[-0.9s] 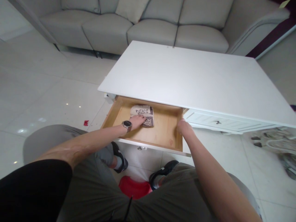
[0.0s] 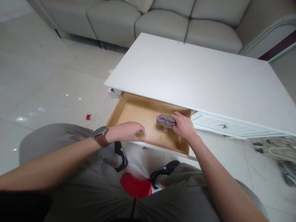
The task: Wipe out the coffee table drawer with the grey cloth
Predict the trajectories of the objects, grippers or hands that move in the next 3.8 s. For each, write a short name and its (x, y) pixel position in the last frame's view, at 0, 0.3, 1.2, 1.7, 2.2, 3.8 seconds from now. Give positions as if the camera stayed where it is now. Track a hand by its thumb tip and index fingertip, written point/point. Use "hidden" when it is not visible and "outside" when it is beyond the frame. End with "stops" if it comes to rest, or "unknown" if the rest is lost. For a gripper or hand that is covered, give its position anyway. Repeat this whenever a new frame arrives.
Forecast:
grey patterned cloth: (166, 121) (169, 139) (175, 143) (164, 140) (173, 143) (119, 130)
wooden drawer with white front: (150, 123) (150, 125) (149, 124) (150, 124) (151, 126) (157, 120)
left hand: (140, 138)/(143, 136) (140, 145)/(139, 146) (140, 144)/(138, 146) (140, 145)/(138, 146) (139, 146)/(139, 146) (141, 157)/(144, 154)
right hand: (174, 125)/(170, 121) (180, 142)/(174, 143) (182, 151)/(178, 149) (169, 148)/(167, 146) (181, 151)/(175, 147) (118, 132)/(118, 132)

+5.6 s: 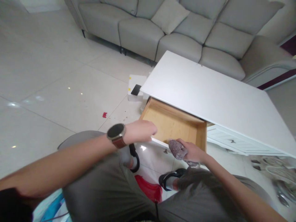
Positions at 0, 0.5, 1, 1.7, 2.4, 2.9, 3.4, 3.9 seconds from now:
grey patterned cloth: hidden (140, 139) (137, 137) (169, 143) (172, 129) (164, 123) (145, 117) (197, 138)
wooden drawer with white front: (175, 128) (173, 131) (175, 130) (174, 127) (175, 120) stops
left hand: (149, 138)/(151, 138) (139, 118)/(140, 115) (140, 117)/(141, 114) (141, 119)/(142, 118) (145, 120)/(145, 118) (145, 117)/(145, 115) unknown

